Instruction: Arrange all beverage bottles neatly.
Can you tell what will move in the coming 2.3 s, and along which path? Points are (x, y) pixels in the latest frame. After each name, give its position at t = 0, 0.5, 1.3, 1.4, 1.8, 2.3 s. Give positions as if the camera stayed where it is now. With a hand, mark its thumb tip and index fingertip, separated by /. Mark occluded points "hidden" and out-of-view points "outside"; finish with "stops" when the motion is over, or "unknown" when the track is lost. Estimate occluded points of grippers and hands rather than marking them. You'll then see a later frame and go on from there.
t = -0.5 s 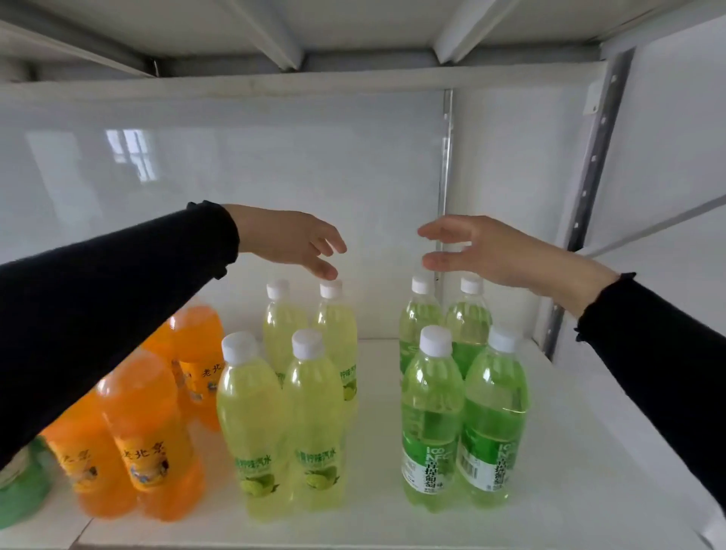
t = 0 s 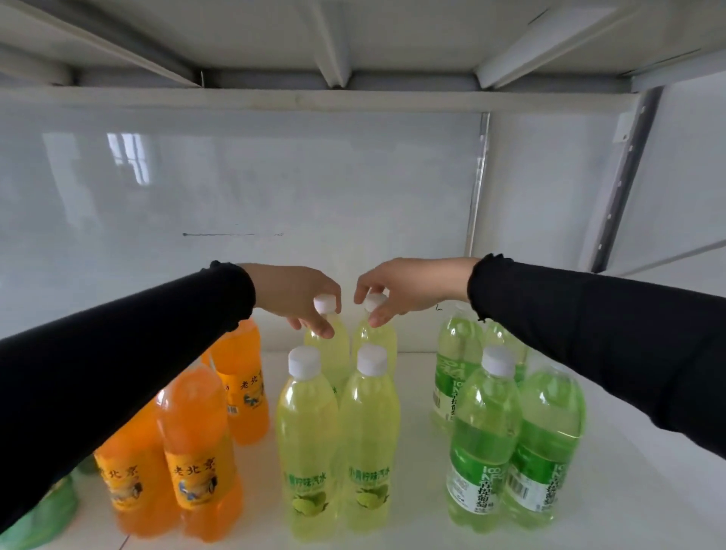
orange soda bottle: (193, 361) (193, 361) (193, 361) (196, 352) (205, 348) (208, 345)
orange soda bottle: (242, 376) (242, 376) (242, 376) (236, 346) (237, 349) (243, 350)
left hand: (336, 334)/(341, 314) (337, 332)/(334, 312) (164, 323)/(194, 285) (170, 326)/(192, 297) (182, 321)/(187, 310) (187, 325)/(191, 310)
right hand: (368, 321)/(357, 301) (365, 324)/(366, 308) (220, 342)/(234, 315) (217, 343)/(220, 331) (214, 342)/(222, 325) (221, 340)/(232, 326)

